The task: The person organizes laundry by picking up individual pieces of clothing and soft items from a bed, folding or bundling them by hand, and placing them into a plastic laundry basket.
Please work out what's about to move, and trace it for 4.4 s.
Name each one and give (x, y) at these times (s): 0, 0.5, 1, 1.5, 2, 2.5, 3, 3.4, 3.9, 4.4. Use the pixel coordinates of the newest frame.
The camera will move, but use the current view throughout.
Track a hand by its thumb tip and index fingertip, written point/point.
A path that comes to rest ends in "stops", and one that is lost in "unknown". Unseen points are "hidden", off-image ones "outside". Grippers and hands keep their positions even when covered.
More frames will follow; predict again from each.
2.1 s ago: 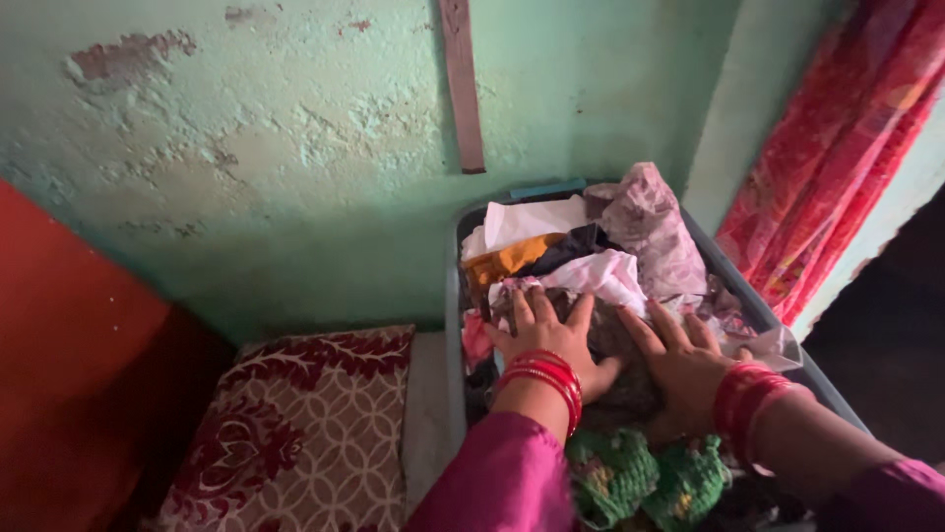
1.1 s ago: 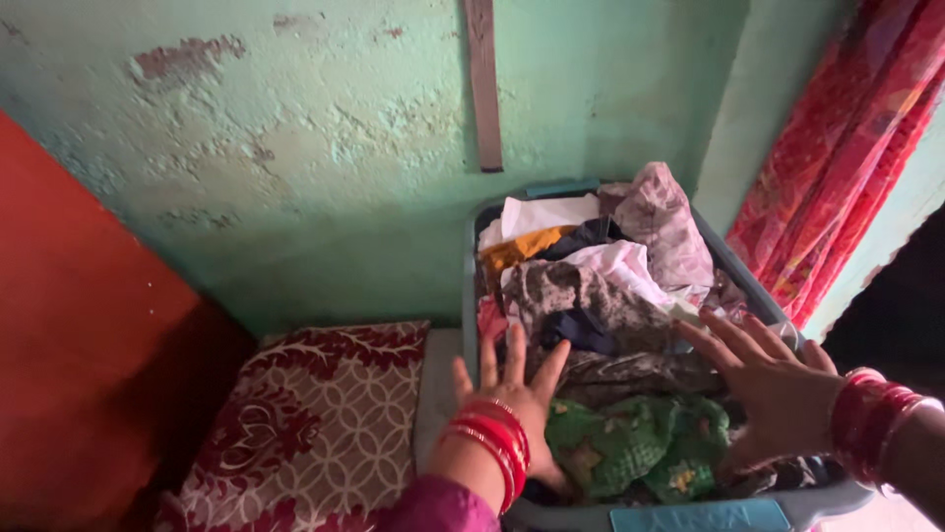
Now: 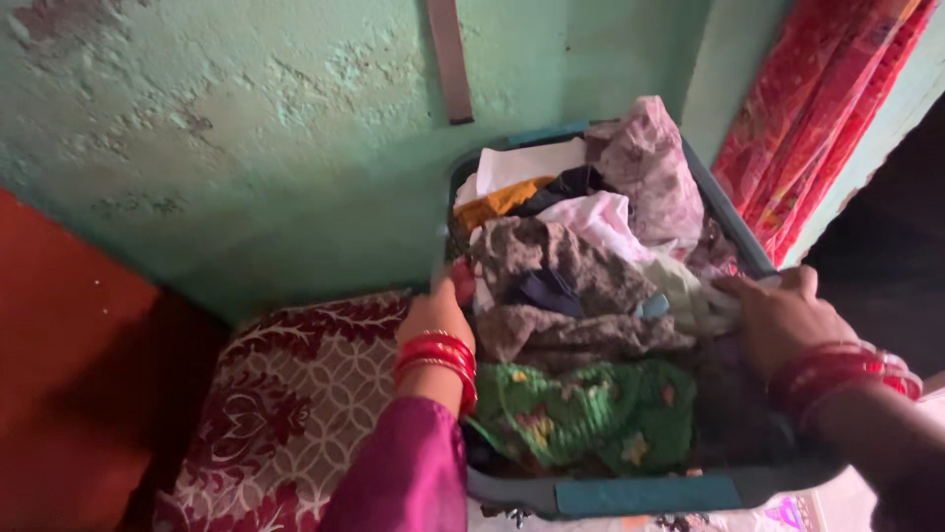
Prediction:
gray plastic laundry basket: (620, 318) (604, 306) (604, 306) (604, 306) (604, 306) (604, 306) (604, 306) (604, 306) (604, 306) hidden
left hand: (439, 282)/(441, 308) (531, 257)/(489, 219) (586, 323)/(549, 248) (593, 311)/(558, 237) (628, 255)/(577, 159) (920, 241)/(818, 61) unknown
right hand: (745, 326)/(717, 290) (686, 302)/(710, 239) (607, 398)/(587, 277) (614, 382)/(599, 272) (668, 229)/(654, 88) (836, 249)/(941, 7) unknown

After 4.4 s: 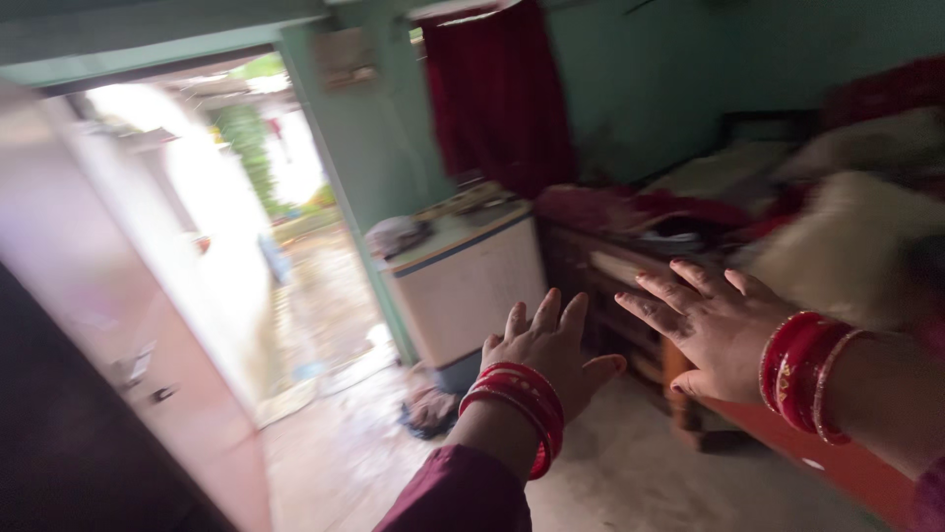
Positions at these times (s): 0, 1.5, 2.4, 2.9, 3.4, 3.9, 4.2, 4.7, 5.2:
left hand: (625, 362)/(577, 288) outside outside outside outside outside outside outside outside
right hand: (675, 387)/(628, 292) outside outside outside outside outside outside outside outside

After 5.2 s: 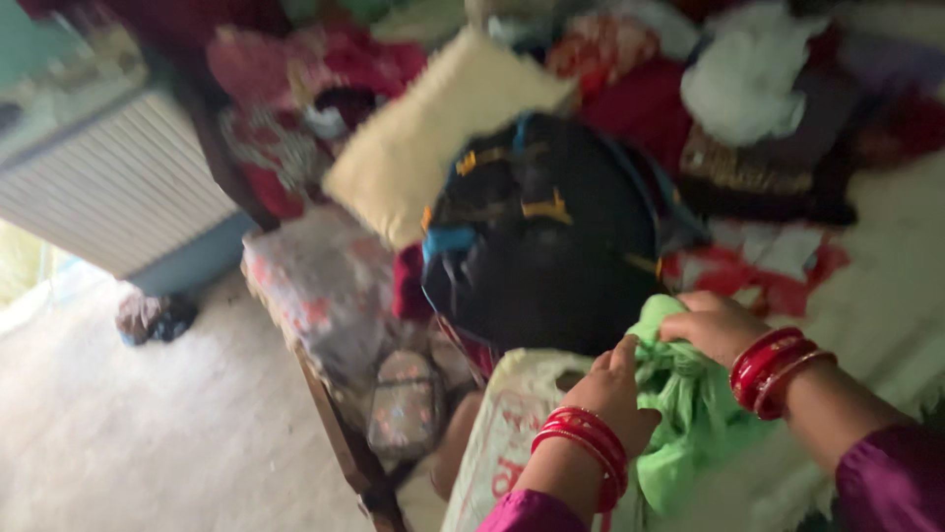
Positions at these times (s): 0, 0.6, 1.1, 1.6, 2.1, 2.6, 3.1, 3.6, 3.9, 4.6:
light green cloth: (682, 406) (499, 371) outside outside outside outside outside outside (665, 455) (794, 213)
left hand: (657, 419)/(622, 337) (351, 273)/(335, 228) (310, 307)/(322, 259) (392, 309)/(417, 316) (495, 455)/(492, 434) (489, 469)/(482, 426) (530, 480)/(481, 394) (509, 379)/(509, 385) (637, 297)/(631, 268) (726, 329)/(654, 266)
right hand: (669, 331)/(662, 335) (524, 71)/(509, 34) (364, 274)/(403, 252) (409, 316)/(422, 317) (514, 410)/(505, 395) (537, 501)/(527, 418) (568, 361)/(553, 345) (658, 262)/(653, 255) (669, 324)/(663, 298) (659, 280)/(657, 267)

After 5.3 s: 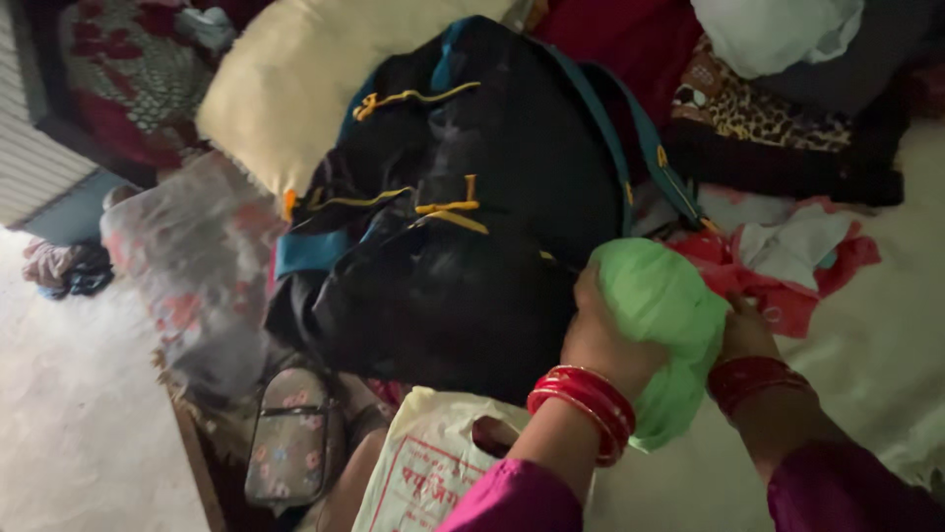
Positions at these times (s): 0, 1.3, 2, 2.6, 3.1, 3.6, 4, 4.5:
light green cloth: (661, 332) outside hidden hidden hidden hidden hidden hidden
red, white and orange garment: (775, 259) (697, 262) outside hidden hidden hidden hidden hidden
left hand: (665, 352)/(588, 258) (564, 361)/(492, 271) unknown
right hand: (638, 299)/(642, 289) (655, 276)/(653, 264) unknown

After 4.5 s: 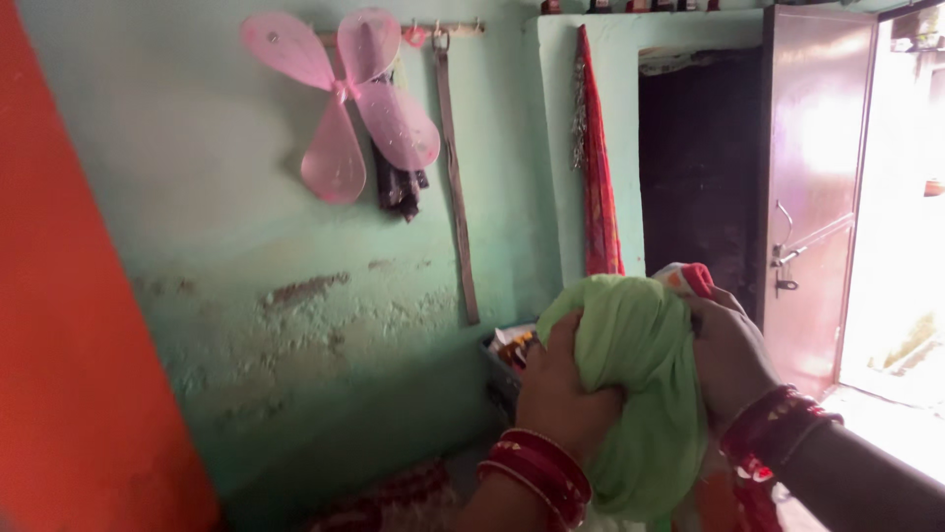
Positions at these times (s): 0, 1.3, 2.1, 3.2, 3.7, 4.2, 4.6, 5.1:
light green cloth: (632, 387) (544, 311) (562, 332) (559, 364) (577, 334) (577, 334) (577, 334) hidden
red, white and orange garment: (723, 458) (623, 392) (637, 412) (637, 412) (637, 412) (637, 412) (637, 412) hidden
left hand: (618, 389)/(576, 306) (527, 307)/(530, 284) (551, 331)/(560, 309) (561, 376)/(549, 363) (586, 319)/(576, 314) (671, 281)/(659, 261) (789, 304)/(786, 278) outside
right hand: (657, 335)/(654, 305) (601, 332)/(594, 309) (579, 330)/(566, 307) (576, 377)/(561, 360) (602, 321)/(578, 297) (681, 290)/(654, 254) (830, 316)/(801, 267) outside

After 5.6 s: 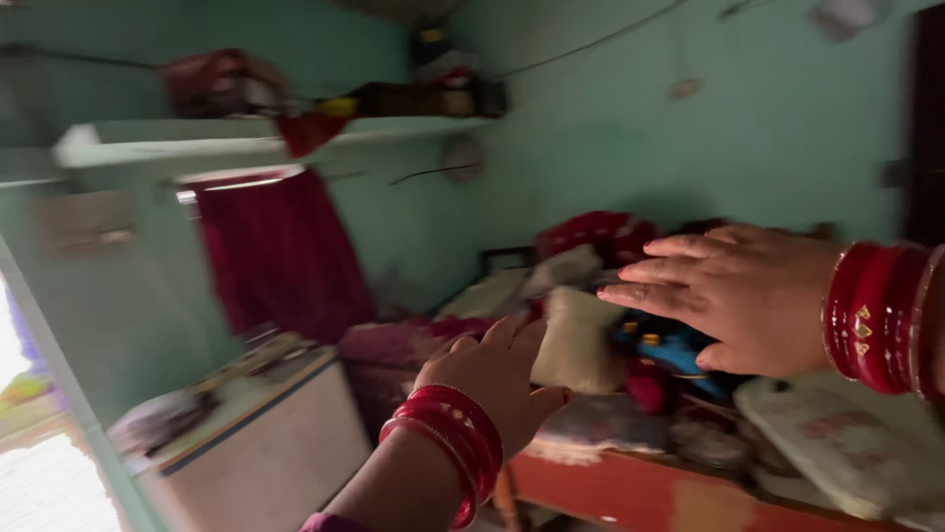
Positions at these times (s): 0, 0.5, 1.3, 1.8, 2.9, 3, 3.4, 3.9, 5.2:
left hand: (567, 393)/(534, 314) (754, 293)/(716, 240) (874, 155)/(842, 108) (921, 128)/(896, 90) (870, 187)/(849, 174) (866, 185)/(845, 172) (837, 174)/(816, 167) (791, 157)/(772, 149) (758, 158)/(737, 155)
right hand: (703, 359)/(606, 291) (843, 267)/(743, 213) outside/(882, 94) outside/(939, 64) outside/(886, 151) (942, 171)/(883, 153) (909, 156)/(862, 145) (840, 139)/(805, 129) (764, 161)/(738, 153)

